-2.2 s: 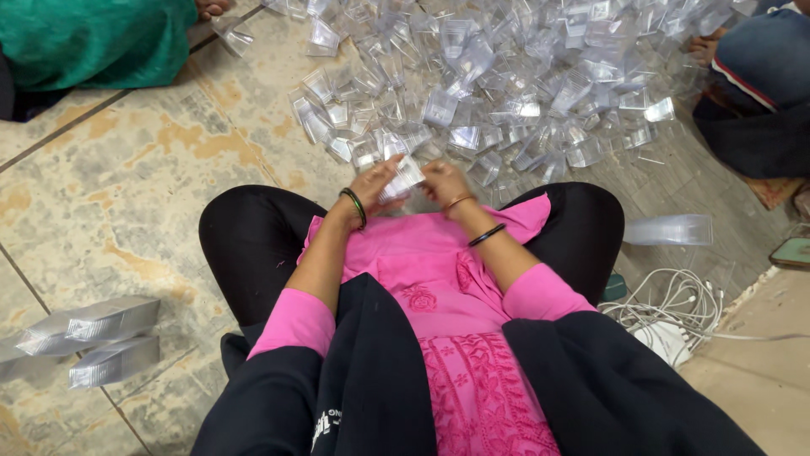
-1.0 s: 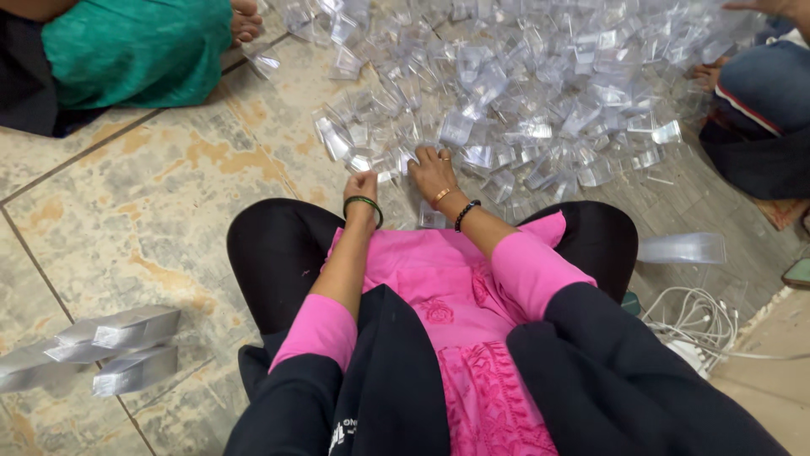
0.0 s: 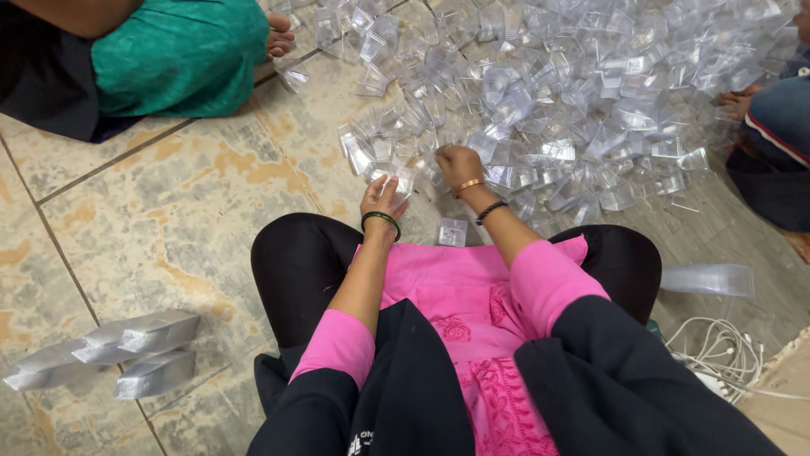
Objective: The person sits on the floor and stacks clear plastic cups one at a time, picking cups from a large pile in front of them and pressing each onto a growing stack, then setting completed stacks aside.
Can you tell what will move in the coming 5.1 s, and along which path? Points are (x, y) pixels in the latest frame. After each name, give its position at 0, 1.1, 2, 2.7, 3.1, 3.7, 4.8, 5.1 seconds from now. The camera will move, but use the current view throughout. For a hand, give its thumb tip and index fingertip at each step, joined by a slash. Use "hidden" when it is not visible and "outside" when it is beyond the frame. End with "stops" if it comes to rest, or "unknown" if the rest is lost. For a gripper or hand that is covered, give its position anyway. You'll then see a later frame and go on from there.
stack of clear plastic cups: (397, 185) (412, 209) (425, 211) (439, 225) (424, 208) (403, 183) (438, 225) (442, 228)
left hand: (396, 175)/(389, 172) (417, 177)/(415, 172) (407, 189)/(423, 184) (432, 232)/(437, 192) (424, 227)/(418, 205) (418, 197)/(397, 177) (423, 200)/(437, 199) (447, 231)/(444, 208)
right hand: (429, 155)/(426, 150) (344, 151)/(329, 132) (434, 217)/(433, 203) (446, 225)/(443, 206) (448, 244)/(443, 233) (418, 185)/(418, 185) (452, 240)/(440, 219) (454, 241)/(442, 231)

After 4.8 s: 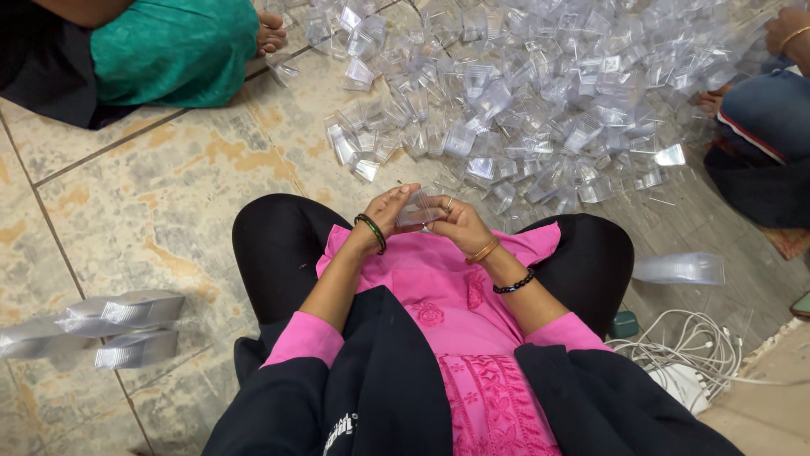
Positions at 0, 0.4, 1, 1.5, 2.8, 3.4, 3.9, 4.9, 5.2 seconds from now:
stack of clear plastic cups: (415, 210) (419, 214) hidden hidden (436, 214) stops
left hand: (402, 187)/(418, 188) (426, 219)/(425, 197) (322, 148)/(312, 143) (363, 167)/(347, 156) (398, 178)/(397, 174) (381, 164)/(374, 167) (385, 173)/(359, 170) (383, 161)/(398, 163) (418, 221)/(415, 176)
right hand: (430, 227)/(419, 207) (433, 228)/(422, 219) (410, 201)/(410, 190) (359, 148)/(364, 144) (426, 197)/(431, 188) (378, 159)/(378, 152) (379, 144)/(386, 137) (385, 180)/(384, 179) (440, 202)/(437, 188)

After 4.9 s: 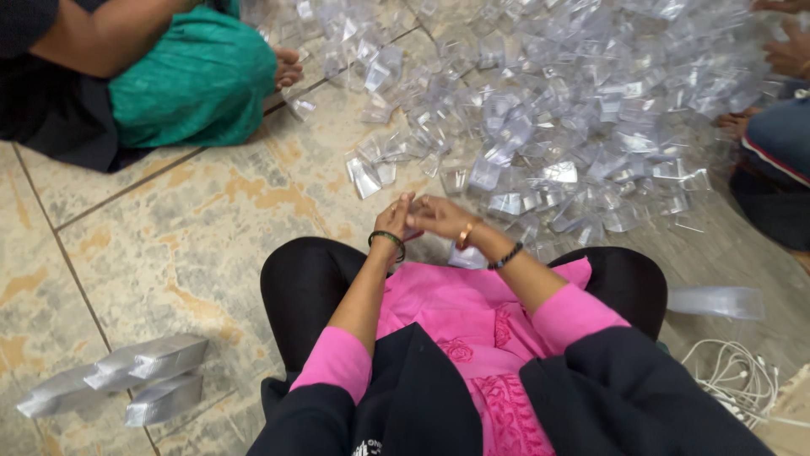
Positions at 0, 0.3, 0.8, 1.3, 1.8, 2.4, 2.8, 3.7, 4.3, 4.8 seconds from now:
stack of clear plastic cups: (467, 257) (467, 257) (488, 232) (481, 230) (492, 243) (477, 268) (402, 248) (166, 435) stops
stack of clear plastic cups: hidden hidden hidden hidden hidden hidden hidden (479, 184) (441, 239) (438, 246)
left hand: (405, 194)/(418, 193) (440, 252)/(434, 205) (468, 211)/(464, 216) (443, 235)/(434, 198) (447, 253)/(439, 205) (427, 226)/(436, 224) (395, 207)/(390, 196) (282, 212)/(261, 197) (448, 237)/(443, 222) (452, 249)/(447, 228)
right hand: (408, 215)/(407, 213) (466, 238)/(463, 224) (501, 201)/(499, 200) (496, 236)/(498, 209) (488, 245)/(497, 211) (482, 243)/(483, 239) (439, 245)/(442, 214) (467, 192)/(478, 163) (460, 247)/(459, 233) (454, 252)/(450, 249)

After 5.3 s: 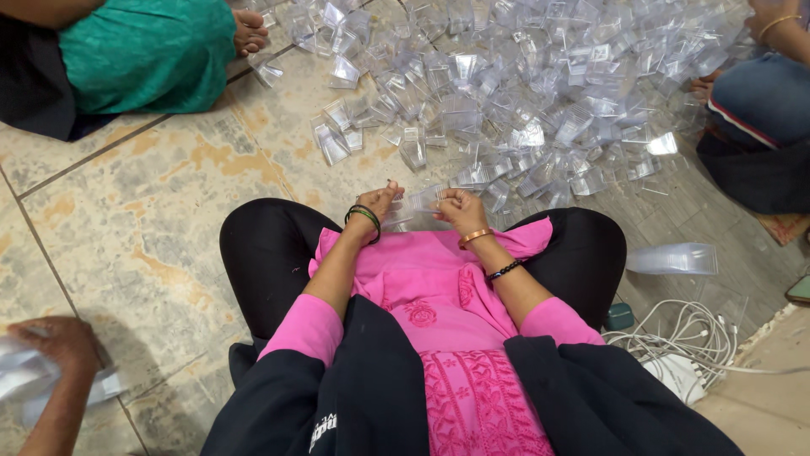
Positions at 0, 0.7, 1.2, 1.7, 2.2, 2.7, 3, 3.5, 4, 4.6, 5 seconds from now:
stack of clear plastic cups: (408, 209) (383, 203) (414, 220) (415, 224) (397, 210) (410, 216) (419, 211) (399, 206) (402, 217) (395, 211) (400, 208)
left hand: (398, 179)/(408, 188) (390, 175)/(384, 174) (423, 215)/(418, 210) (427, 212)/(421, 206) (396, 181)/(396, 194) (423, 200)/(422, 191) (415, 189)/(409, 174) (391, 171)/(402, 181) (404, 186)/(406, 189) (386, 175)/(396, 182) (394, 172)/(391, 168)
right hand: (437, 200)/(438, 194) (414, 151)/(416, 146) (437, 211)/(426, 208) (429, 216)/(422, 214) (436, 130)/(449, 121) (422, 212)/(418, 213) (430, 160)/(442, 161) (393, 152)/(398, 151) (422, 168)/(427, 157) (390, 107)/(389, 89) (412, 139)/(414, 145)

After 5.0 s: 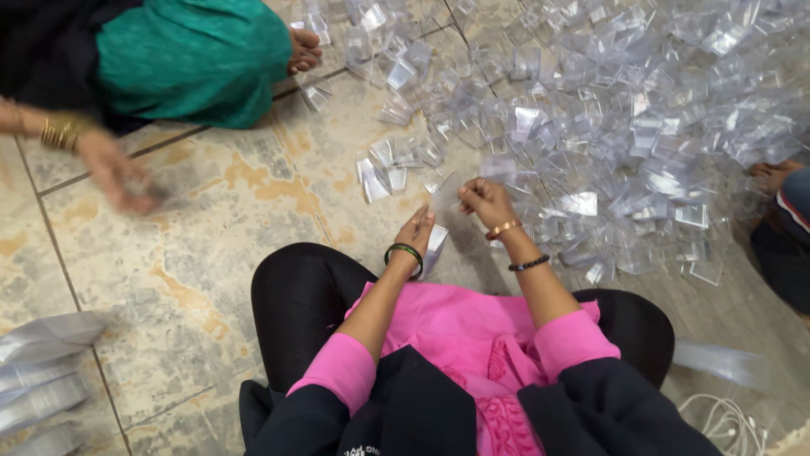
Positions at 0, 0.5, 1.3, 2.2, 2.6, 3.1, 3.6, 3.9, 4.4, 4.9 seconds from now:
stack of clear plastic cups: (432, 250) (432, 248) (432, 241) (425, 246) (427, 246) (457, 259) (498, 303) (544, 344) (549, 359) (302, 228)
clear plastic cup: hidden hidden (428, 153) (412, 149) (435, 163) hidden hidden hidden hidden hidden
left hand: (432, 213)/(427, 204) (427, 213)/(427, 211) (431, 214)/(425, 207) (424, 216)/(423, 214) (425, 209)/(422, 204) (418, 204)/(433, 189) (424, 204)/(435, 186) (436, 215)/(445, 195) (420, 226)/(446, 211) (286, 156)/(272, 139)
right hand: (458, 186)/(458, 190) (428, 201)/(431, 201) (441, 207)/(445, 211) (399, 141)/(416, 133) (437, 160)/(438, 151) (473, 217)/(475, 190) (462, 292)/(487, 248) (477, 301)/(517, 268) (470, 310)/(500, 286) (481, 289)/(491, 271)

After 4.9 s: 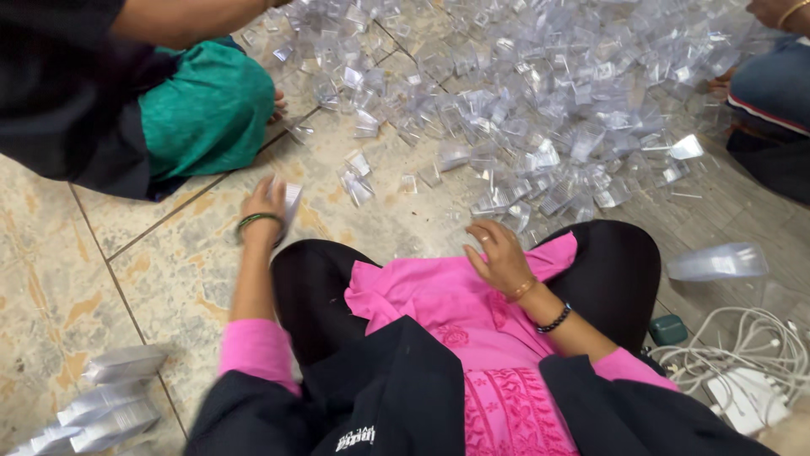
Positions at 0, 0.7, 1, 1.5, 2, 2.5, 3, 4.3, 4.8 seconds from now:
stack of clear plastic cups: (286, 210) (174, 417) stops
stack of clear plastic cups: (718, 263) (718, 263) (718, 263) (687, 255) (714, 259) stops
short stack of clear plastic cups: (356, 189) (356, 189) (356, 189) (418, 189) (431, 190) (365, 219) (433, 232) (402, 219) (433, 224)
clear plastic cup: hidden hidden hidden hidden hidden (424, 226) (472, 217) (449, 231) hidden
left hand: (282, 181)/(270, 173) (246, 304)/(228, 296) (358, 186)/(325, 145) (429, 203)/(414, 183) (436, 200)/(425, 174) (371, 199)/(362, 199) (440, 232)/(436, 204) (416, 207)/(400, 201) (444, 232)/(442, 211)
right hand: (466, 249)/(469, 229) (434, 182)/(427, 169) (403, 200)/(405, 199) (695, 233)/(713, 221) (762, 257)/(798, 251) (424, 227)/(423, 209) (468, 207)/(469, 205) (447, 147)/(449, 130) (439, 225)/(441, 219)

